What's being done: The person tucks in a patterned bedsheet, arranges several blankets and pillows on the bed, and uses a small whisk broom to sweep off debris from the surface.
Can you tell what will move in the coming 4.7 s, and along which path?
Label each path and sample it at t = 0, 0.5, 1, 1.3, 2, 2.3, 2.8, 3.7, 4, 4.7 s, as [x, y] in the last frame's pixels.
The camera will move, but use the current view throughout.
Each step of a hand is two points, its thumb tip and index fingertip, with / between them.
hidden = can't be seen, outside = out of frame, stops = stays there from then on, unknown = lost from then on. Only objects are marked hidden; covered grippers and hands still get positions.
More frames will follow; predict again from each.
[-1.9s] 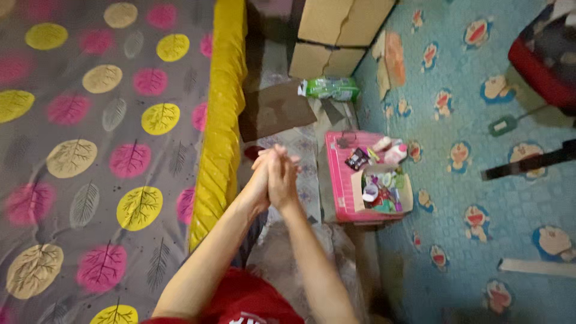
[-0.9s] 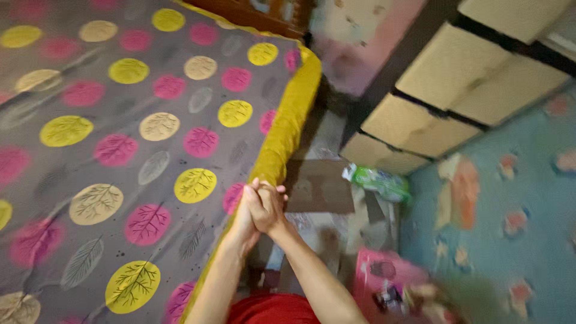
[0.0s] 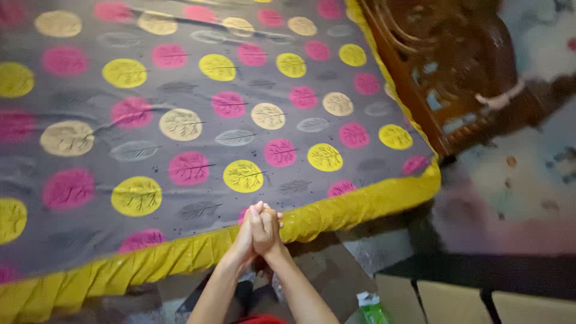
grey leaf-patterned bedsheet with yellow ruffle: [207, 112] [207, 112] [207, 112] [207, 112] [207, 112] [207, 112] [157, 149] [139, 179] [119, 181] [72, 158]
left hand: [257, 205]/[270, 213] [202, 205]/[222, 210] [163, 186]/[186, 188] [140, 198]/[159, 195] [38, 260]/[58, 256] [5, 283]/[12, 276] outside outside outside outside
right hand: [253, 214]/[252, 217] [215, 215]/[223, 213] [175, 188]/[171, 200] [136, 203]/[144, 217] outside [28, 274]/[34, 261] [94, 271]/[94, 268] [74, 299]/[74, 291] [53, 297]/[55, 293] outside/[2, 242]

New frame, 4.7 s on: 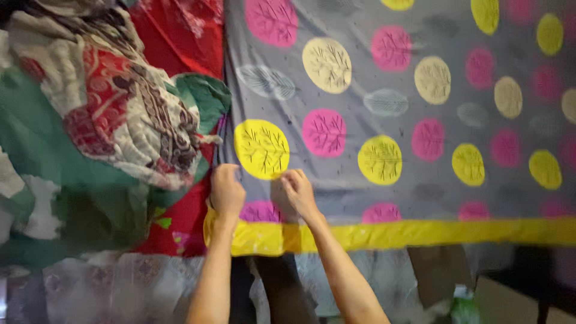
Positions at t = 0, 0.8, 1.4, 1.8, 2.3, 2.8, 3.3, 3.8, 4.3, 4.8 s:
grey leaf-patterned bedsheet with yellow ruffle: [400, 112] [331, 35] [352, 32] [384, 85] [377, 142] [404, 154] [375, 140] [349, 141] [376, 136] [370, 138]
left hand: [230, 177]/[230, 166] [233, 154]/[231, 165] [228, 158]/[217, 153] [252, 149]/[247, 139] [307, 184]/[302, 165] [350, 231]/[353, 221] [310, 224]/[307, 222] [300, 225]/[295, 224] [339, 227]/[339, 217] [331, 243]/[326, 240]
right hand: [284, 182]/[283, 177] [226, 103]/[230, 98] [252, 117]/[251, 112] [257, 183]/[257, 167] [349, 192]/[360, 183] [391, 227]/[398, 233] [356, 228]/[358, 230] [344, 232]/[344, 233] [360, 224]/[370, 225] [353, 239]/[353, 242]

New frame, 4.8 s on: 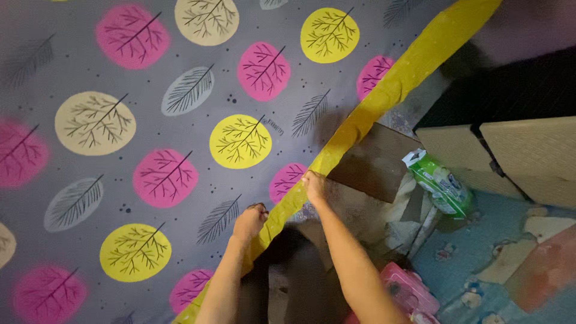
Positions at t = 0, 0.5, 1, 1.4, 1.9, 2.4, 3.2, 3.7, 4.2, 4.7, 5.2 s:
grey leaf-patterned bedsheet with yellow ruffle: [171, 135] [183, 120] [201, 112] [201, 105] [220, 94] [239, 77] [258, 82] outside stops
small straw whisk broom: hidden hidden hidden hidden hidden hidden [394, 54] [422, 35] outside [254, 43] outside
left hand: [266, 214]/[264, 212] [272, 180]/[271, 168] [280, 169]/[280, 156] [288, 158]/[286, 147] [303, 161]/[302, 157] [360, 108]/[355, 102] [369, 86]/[368, 82] [394, 64]/[380, 55] [344, 12]/outside [291, 80]/[260, 61] [289, 56]/[261, 48]
right hand: [304, 175]/[307, 176] [330, 145]/[336, 134] [320, 137]/[326, 133] [332, 118]/[339, 111] [346, 131]/[346, 134] [377, 91]/[388, 81] [392, 58]/[394, 46] [399, 35]/[389, 8] outside [310, 88]/[290, 52] outside

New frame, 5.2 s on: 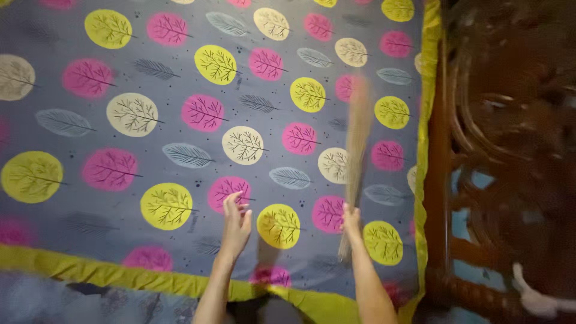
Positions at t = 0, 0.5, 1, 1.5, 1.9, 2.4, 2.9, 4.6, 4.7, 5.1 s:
small straw whisk broom: [355, 167] [421, 255] [458, 120] outside [403, 78] outside [416, 123] outside outside outside
left hand: [250, 211]/[243, 191] outside [529, 112]/[508, 102] [508, 117]/[464, 104] [503, 149]/[459, 130] [504, 145]/[459, 127] [501, 156]/[459, 142] [496, 202]/[471, 191] [489, 206]/[465, 195] [422, 201]/[405, 191]
right hand: [343, 199]/[343, 206] [534, 233]/[521, 230] [541, 173]/[535, 171] outside [475, 98]/[471, 99] outside [475, 107]/[468, 111] outside outside outside

